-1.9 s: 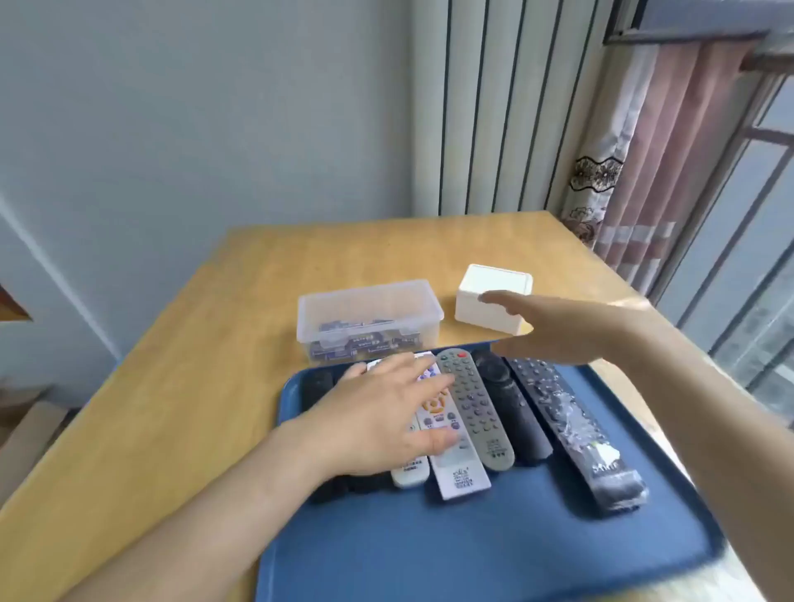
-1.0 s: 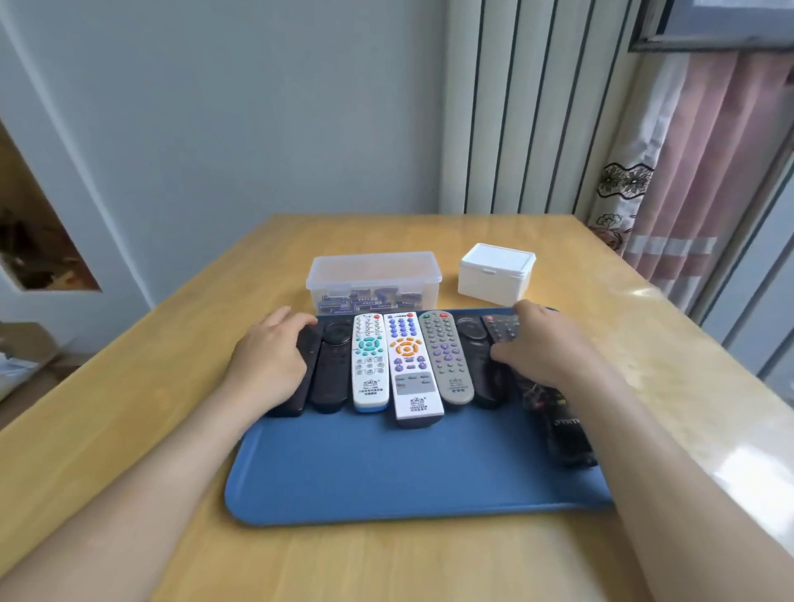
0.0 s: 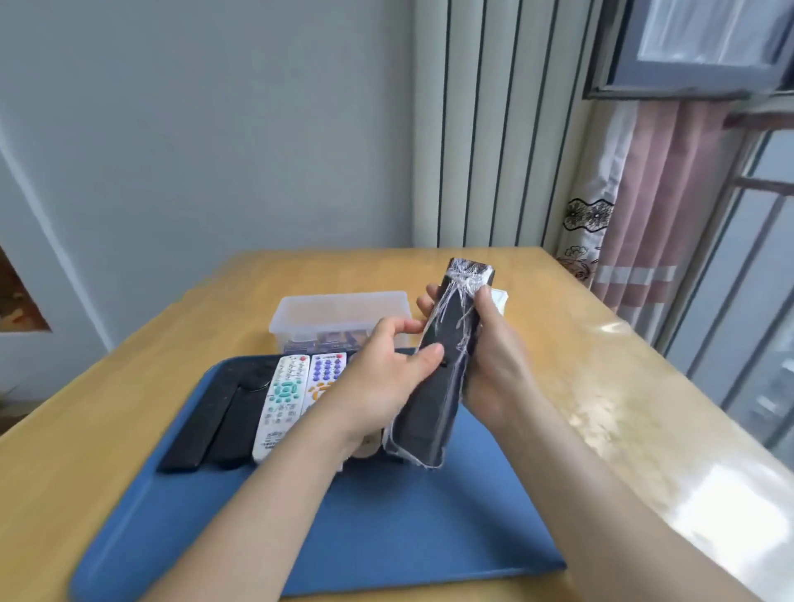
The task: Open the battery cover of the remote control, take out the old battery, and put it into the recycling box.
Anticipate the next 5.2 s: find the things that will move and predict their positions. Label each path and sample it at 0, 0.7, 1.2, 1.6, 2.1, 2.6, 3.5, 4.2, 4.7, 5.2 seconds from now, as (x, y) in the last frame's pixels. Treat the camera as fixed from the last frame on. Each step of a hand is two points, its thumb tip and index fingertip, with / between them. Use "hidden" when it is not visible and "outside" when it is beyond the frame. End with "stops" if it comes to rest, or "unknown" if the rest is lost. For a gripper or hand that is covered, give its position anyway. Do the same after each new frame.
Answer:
black remote in plastic wrap: (442, 362) (414, 326) (416, 337) (459, 329) (450, 323) (441, 334) (452, 328) (454, 329) (449, 341) (451, 340)
flat black battery cover: (428, 403) (427, 390) (426, 381) (446, 413) (430, 478) stops
red battery: hidden hidden hidden (457, 371) (446, 371) (448, 368) (450, 363) (456, 376) (454, 381) (452, 387)
left hand: (440, 339)/(430, 329) (398, 330)/(406, 299) (439, 366)/(416, 343) (460, 389)/(444, 374) (450, 383)/(448, 366) (442, 369)/(438, 356) (402, 327)/(433, 313) (458, 392)/(463, 370) (451, 384)/(462, 383) (457, 396)/(465, 387)
right hand: (477, 288)/(429, 296) (416, 354)/(379, 345) (425, 314)/(393, 339) (468, 300)/(437, 329) (461, 298)/(428, 330) (447, 310)/(422, 338) (463, 296)/(424, 325) (466, 300)/(438, 338) (456, 312)/(426, 343) (460, 312)/(434, 343)

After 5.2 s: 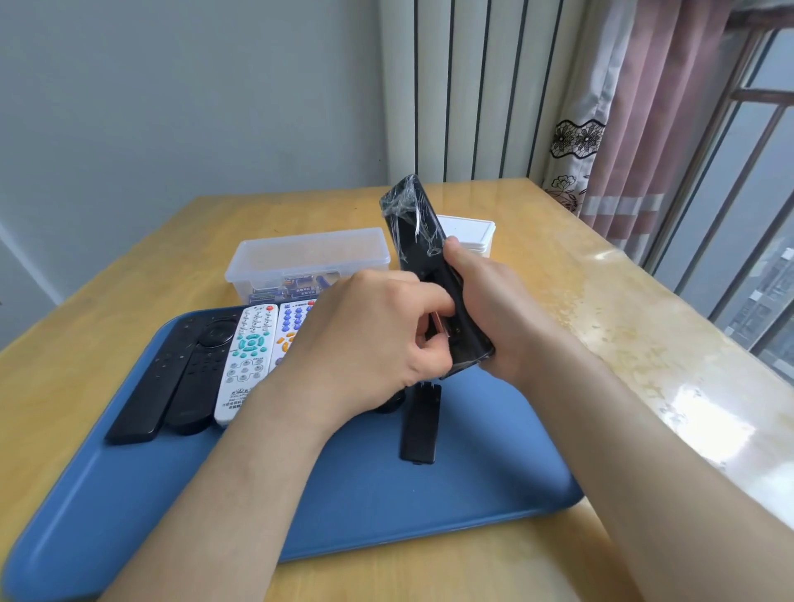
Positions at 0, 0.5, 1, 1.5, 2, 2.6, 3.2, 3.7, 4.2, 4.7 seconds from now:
black remote in plastic wrap: (434, 273) (446, 261) (491, 372) (476, 382) (476, 382) (476, 382) (476, 382) (476, 382) (476, 382) (488, 393)
red battery: (438, 324) (437, 311) (425, 281) hidden hidden hidden hidden hidden hidden hidden
small white lidded box: (469, 237) (469, 237) (469, 237) (469, 237) (462, 232) (454, 238) (451, 244) (452, 251) stops
left hand: (444, 334)/(453, 324) (460, 319)/(452, 314) (413, 273)/(432, 272) (408, 265)/(432, 269) (449, 238)/(430, 230) (455, 186)/(439, 190) (450, 197)/(471, 177) (441, 236)/(463, 238) (426, 336)/(424, 319) (472, 417)/(445, 379)
right hand: (443, 239)/(415, 276) (444, 225)/(423, 265) (464, 335)/(478, 334) (487, 269)/(481, 243) (449, 259)/(476, 206) (457, 270)/(483, 177) (457, 274)/(492, 199) (467, 278)/(460, 234) (428, 309)/(424, 283) (442, 334)/(476, 325)

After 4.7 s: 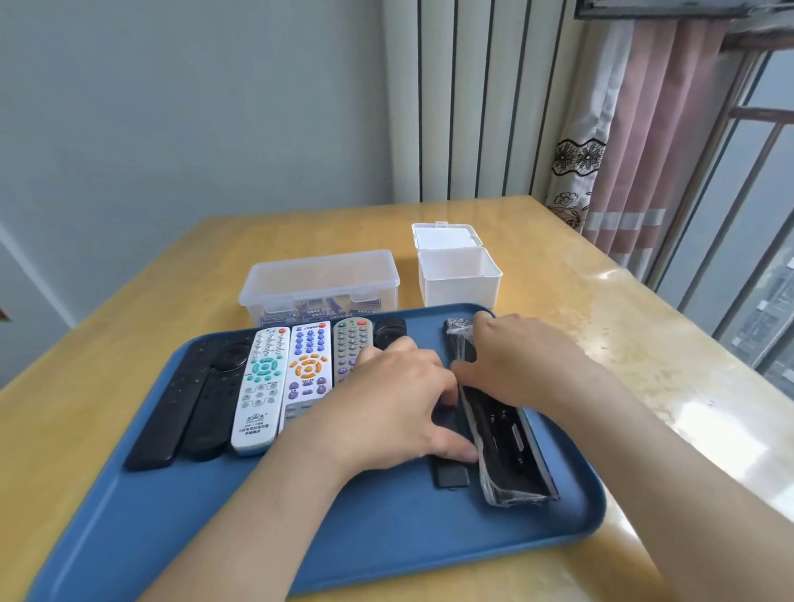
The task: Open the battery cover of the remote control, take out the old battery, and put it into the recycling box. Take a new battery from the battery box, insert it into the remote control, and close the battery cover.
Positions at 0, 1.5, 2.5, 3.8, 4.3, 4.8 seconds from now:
purple battery: hidden hidden hidden (371, 250) (409, 290) (406, 284)
purple battery: hidden hidden hidden (355, 250) (393, 289) (348, 291)
left hand: (485, 442)/(456, 402) (284, 185)/(278, 189) (332, 308)/(333, 299) (355, 249)/(352, 221) (407, 295)/(413, 268) (342, 284)/(349, 271)
right hand: (452, 357)/(486, 348) (364, 288)/(378, 272) (360, 280)/(358, 290) (368, 243)/(356, 254) (410, 289)/(394, 288) (418, 290)/(413, 274)

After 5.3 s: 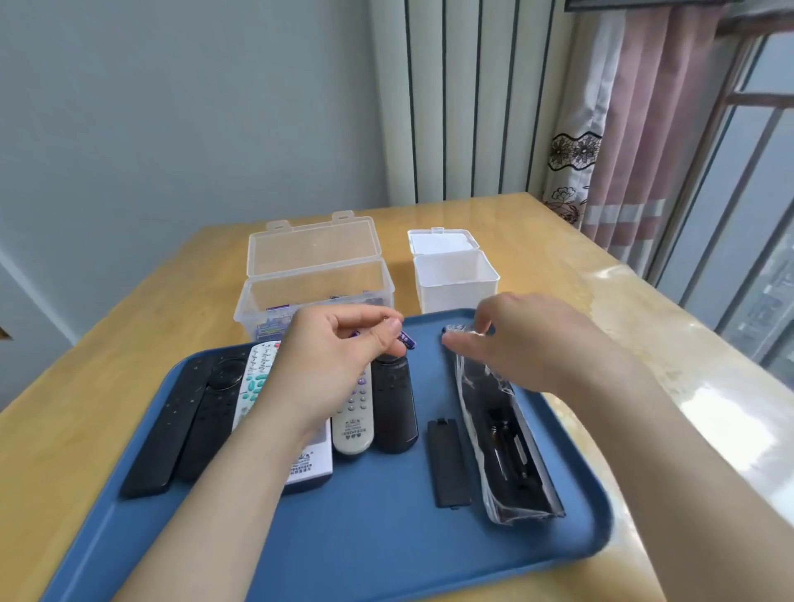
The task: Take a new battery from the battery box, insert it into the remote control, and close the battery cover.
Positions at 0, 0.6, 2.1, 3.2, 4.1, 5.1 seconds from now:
black remote in plastic wrap: (499, 425) (476, 315) (464, 316) (432, 275) (449, 297) (462, 291)
purple battery: (402, 338) (421, 309) (443, 377) (431, 312) (454, 323) (459, 331)
purple battery: hidden hidden hidden (381, 328) (401, 306) (442, 352)
left hand: (397, 314)/(405, 315) (422, 324)/(426, 297) (461, 350)/(462, 327) (434, 323)/(407, 279) (402, 303)/(395, 304) (446, 367)/(457, 336)
right hand: (439, 328)/(483, 338) (446, 271)/(457, 260) (458, 258)/(450, 258) (412, 312)/(394, 279) (452, 272)/(422, 282) (463, 281)/(445, 281)

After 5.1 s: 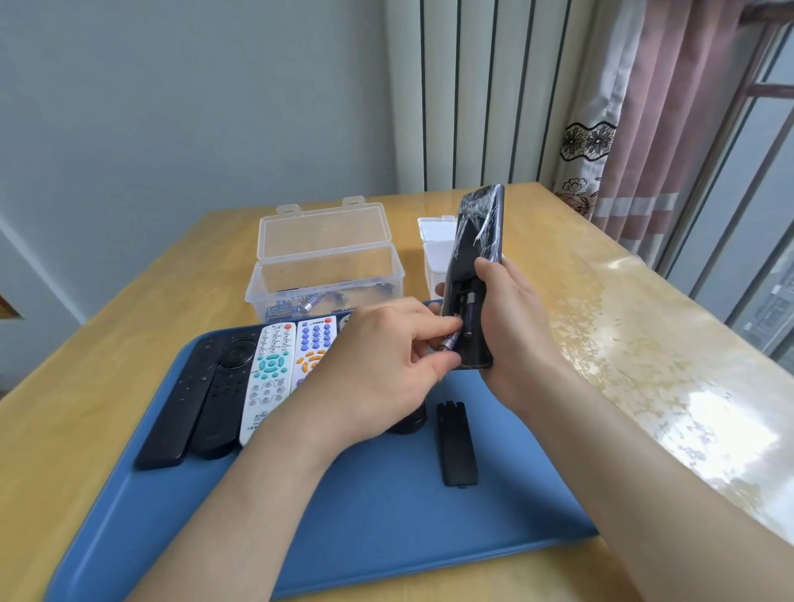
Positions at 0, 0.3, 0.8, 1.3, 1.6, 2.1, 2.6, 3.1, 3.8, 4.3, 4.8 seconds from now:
black remote in plastic wrap: (473, 277) (453, 279) (442, 262) (424, 272) (448, 269) (500, 270) (460, 284) (447, 293) (455, 291) (467, 323) (497, 384)
flat black battery cover: (457, 444) (457, 444) (457, 444) (457, 444) (457, 444) (453, 417) (442, 318) (445, 336) (453, 330) hidden hidden
purple battery: (469, 315) (456, 318) (448, 310) (441, 308) (448, 315) (497, 304) (461, 310) hidden hidden hidden hidden
purple battery: (453, 335) (439, 321) (434, 309) (428, 301) (436, 311) (486, 307) hidden hidden hidden hidden hidden
left hand: (457, 350)/(468, 319) (446, 334)/(448, 296) (442, 341)/(432, 269) (439, 310)/(420, 255) (442, 313)/(419, 270) (482, 451)/(470, 389) (428, 290)/(447, 271) (447, 306)/(459, 262) (453, 322)/(451, 288) (422, 360)/(413, 329) (436, 366)/(418, 329)
right hand: (475, 265)/(456, 265) (462, 265)/(438, 267) (451, 248)/(423, 257) (416, 300)/(394, 267) (434, 308)/(419, 265) (490, 258)/(465, 266) (463, 248)/(428, 270) (455, 264)/(421, 286) (441, 277)/(424, 279) (456, 332)/(467, 336) (444, 372)/(454, 316)

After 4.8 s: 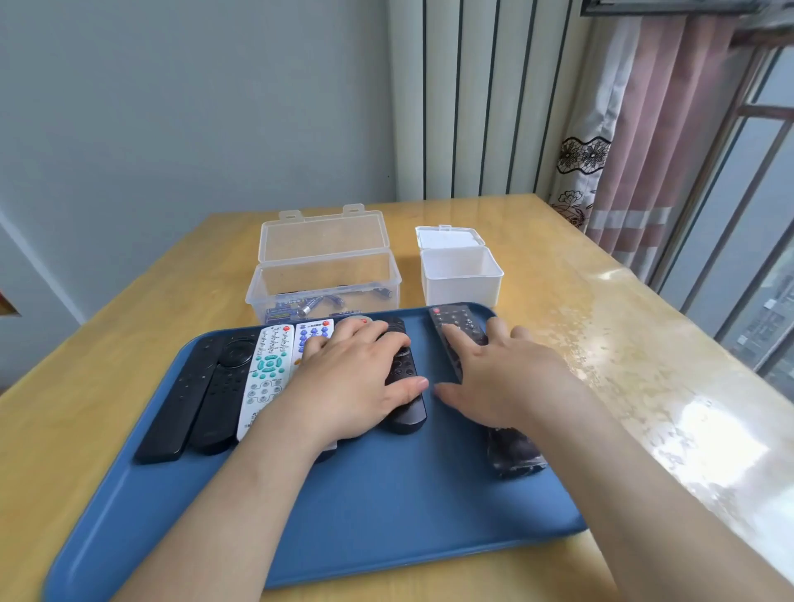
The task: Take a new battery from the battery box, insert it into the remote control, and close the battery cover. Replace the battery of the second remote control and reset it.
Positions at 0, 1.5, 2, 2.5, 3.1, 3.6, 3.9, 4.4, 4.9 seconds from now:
black remote in plastic wrap: (484, 385) (503, 460) stops
slim rounded black remote: (403, 376) (422, 328) (416, 319) (413, 325) (442, 299) (450, 302) (456, 312) (466, 303) (456, 303)
curved black battery cover: hidden hidden (414, 349) (410, 358) (431, 331) (440, 332) (452, 333) (397, 352) (429, 476)
left hand: (429, 369)/(413, 333) (373, 361)/(367, 323) (407, 322)/(401, 290) (405, 315)/(406, 302) (432, 321)/(423, 324) (451, 348)/(428, 284) (458, 362)/(454, 323) (347, 312)/(379, 321) (427, 350)/(425, 332)
right hand: (437, 375)/(448, 321) (433, 319)/(414, 313) (413, 296)/(386, 304) (403, 300)/(387, 304) (445, 264)/(414, 282) (448, 271)/(425, 281) (459, 270)/(435, 291) (470, 271)/(435, 282) (457, 269)/(418, 282)

